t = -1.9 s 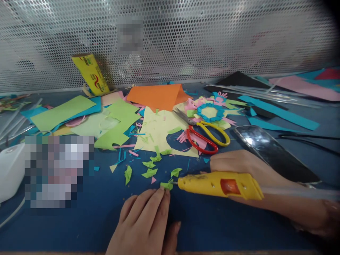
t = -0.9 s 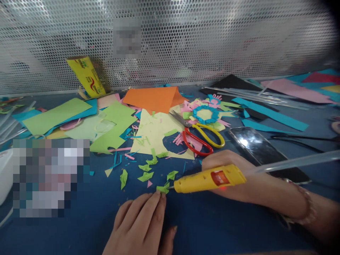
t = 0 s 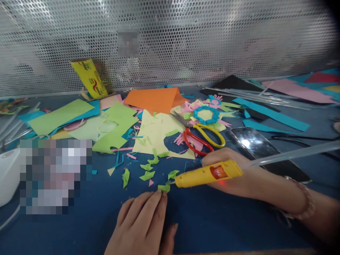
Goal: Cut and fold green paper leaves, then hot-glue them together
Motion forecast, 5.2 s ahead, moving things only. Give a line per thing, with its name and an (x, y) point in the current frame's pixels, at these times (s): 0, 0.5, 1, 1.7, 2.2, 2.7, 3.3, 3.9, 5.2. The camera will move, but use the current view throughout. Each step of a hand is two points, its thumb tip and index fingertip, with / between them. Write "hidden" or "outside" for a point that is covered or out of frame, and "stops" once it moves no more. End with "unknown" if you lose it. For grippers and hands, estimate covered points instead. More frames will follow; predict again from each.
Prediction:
yellow hot glue gun: (209, 174) (209, 174) (206, 173) (206, 174) (212, 177) (212, 179) (213, 181) stops
right hand: (205, 179)/(219, 180) (205, 179)/(219, 180) (204, 177)/(215, 178) (206, 179)/(219, 180) (208, 178)/(223, 180) (209, 180)/(226, 182) (211, 181)/(226, 181) (210, 183)/(224, 184) (214, 183)/(226, 185)

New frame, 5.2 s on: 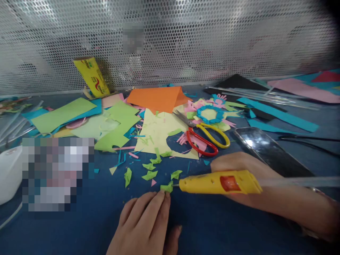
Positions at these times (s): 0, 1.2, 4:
yellow hot glue gun: (220, 183) (220, 179) (220, 175)
right hand: (219, 184)/(232, 186) (215, 182)/(230, 185) (215, 175)/(223, 178)

